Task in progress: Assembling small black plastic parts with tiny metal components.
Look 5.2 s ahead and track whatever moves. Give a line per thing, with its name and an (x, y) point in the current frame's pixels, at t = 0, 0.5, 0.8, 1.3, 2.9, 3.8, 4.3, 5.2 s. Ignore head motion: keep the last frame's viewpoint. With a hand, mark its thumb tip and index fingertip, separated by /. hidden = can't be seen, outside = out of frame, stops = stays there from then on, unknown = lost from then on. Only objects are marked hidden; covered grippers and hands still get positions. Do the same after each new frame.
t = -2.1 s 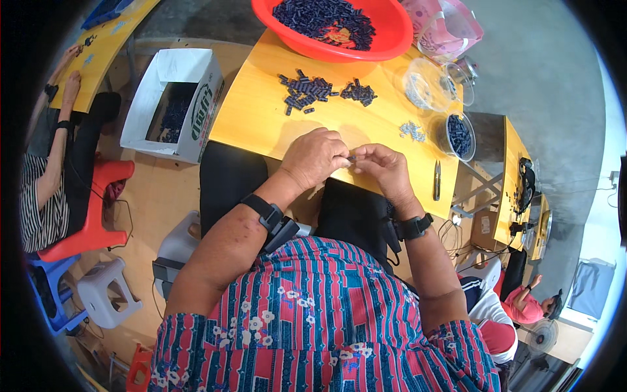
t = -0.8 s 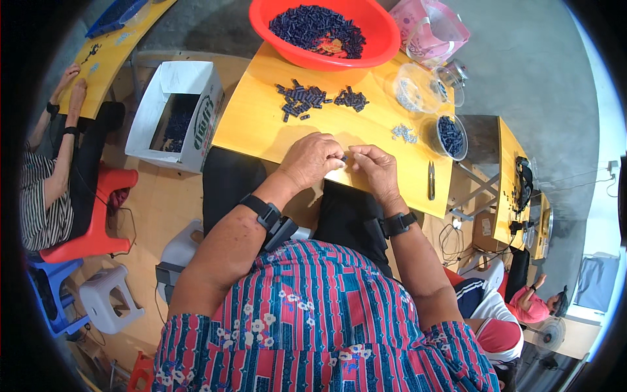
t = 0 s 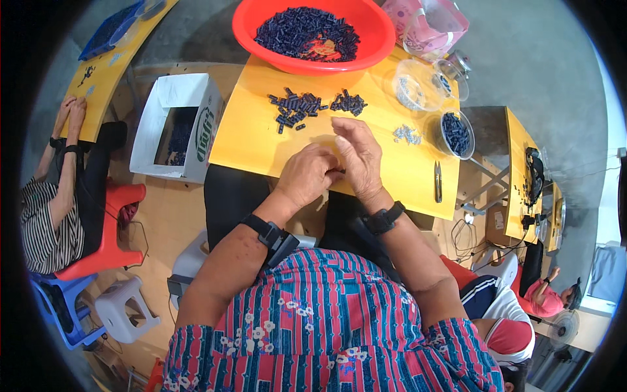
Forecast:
left hand: (338, 176)/(334, 170) (335, 175)/(334, 161) (336, 181)/(339, 168) (336, 177)/(336, 172) (333, 184)/(332, 176) (333, 177)/(329, 178) (321, 180)/(320, 178) (324, 180)/(325, 177)
right hand: (335, 143)/(335, 125) (308, 159)/(306, 134) (319, 157)/(317, 141) (330, 143)/(323, 132) (291, 190)/(295, 151) (336, 185)/(334, 168) (427, 136)/(432, 123) (366, 127)/(363, 119)

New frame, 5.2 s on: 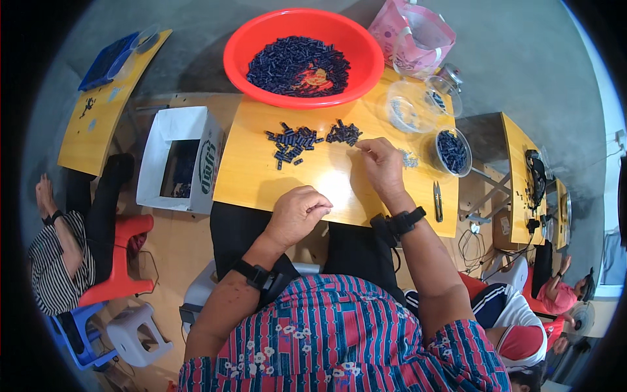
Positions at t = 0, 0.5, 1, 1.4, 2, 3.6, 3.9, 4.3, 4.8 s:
small black plastic part: hidden hidden (324, 146) (338, 179) (340, 203) (335, 196) (335, 197) (337, 195) (337, 192)
left hand: (324, 211)/(325, 208) (326, 210)/(325, 209) (328, 209)/(327, 208) (324, 207)/(324, 198) (334, 206)/(339, 209) (332, 203)/(329, 200) stops
right hand: (361, 155)/(358, 147) (344, 148)/(341, 140) (328, 151)/(327, 146) (342, 185)/(341, 178) (342, 211)/(342, 202) (398, 169)/(396, 168) (395, 173)/(395, 173) (391, 183)/(391, 182) (357, 188)/(355, 182)

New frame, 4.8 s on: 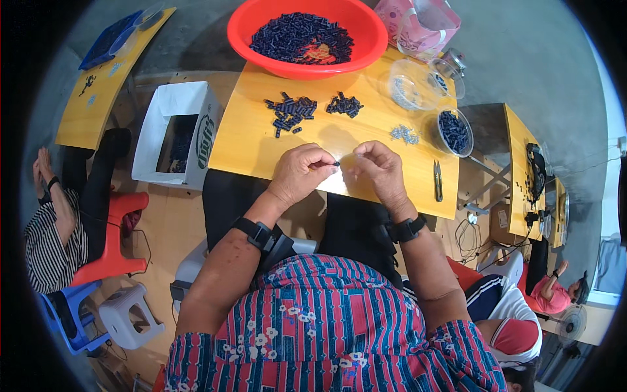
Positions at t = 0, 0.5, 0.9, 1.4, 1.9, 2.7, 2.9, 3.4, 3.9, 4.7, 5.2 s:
tiny silver metal component: (354, 157) (340, 163) (340, 162) (339, 162) (339, 157) hidden hidden hidden hidden hidden hidden
right hand: (356, 161)/(354, 155) (341, 163)/(337, 162) (342, 163)/(337, 160) (340, 164)/(337, 160) (340, 167)/(337, 158) (337, 167)/(335, 160) (336, 167)/(336, 156) (337, 168)/(336, 157) (340, 169)/(334, 161) (342, 163)/(336, 161) (338, 162)/(335, 164)

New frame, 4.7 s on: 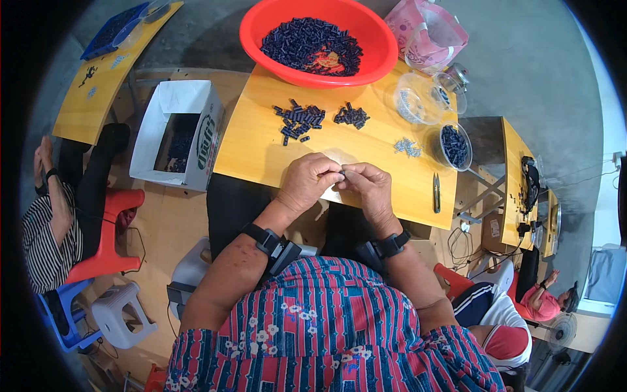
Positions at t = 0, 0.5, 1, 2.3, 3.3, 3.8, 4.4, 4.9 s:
small black plastic insert: hidden hidden hidden (342, 123) (347, 170) stops
right hand: (347, 173)/(341, 171) (343, 172)/(339, 174) (357, 128)/(353, 122) (344, 128)/(343, 123) (345, 175)/(348, 166) (340, 171)/(338, 171) (347, 166)/(342, 164) (347, 168)/(341, 167)

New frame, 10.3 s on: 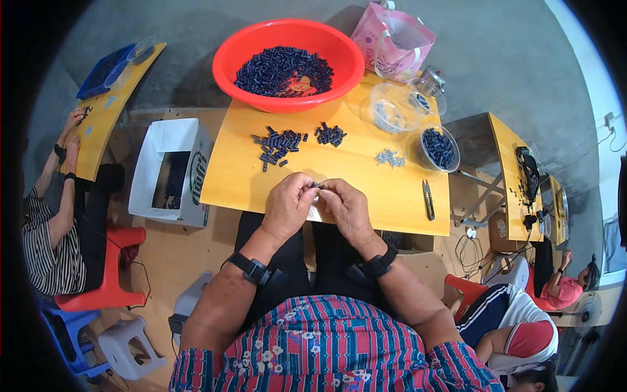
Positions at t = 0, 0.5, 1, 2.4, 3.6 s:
small black plastic part: (312, 184) (320, 186) (322, 190) stops
left hand: (311, 192)/(307, 188) (318, 194)/(312, 191) (319, 197)/(314, 193) (320, 198)/(314, 196) (316, 198)/(315, 198)
right hand: (321, 194)/(320, 193) (331, 185)/(326, 186) (329, 184)/(327, 188) (331, 192)/(325, 187) (327, 196)/(323, 189)

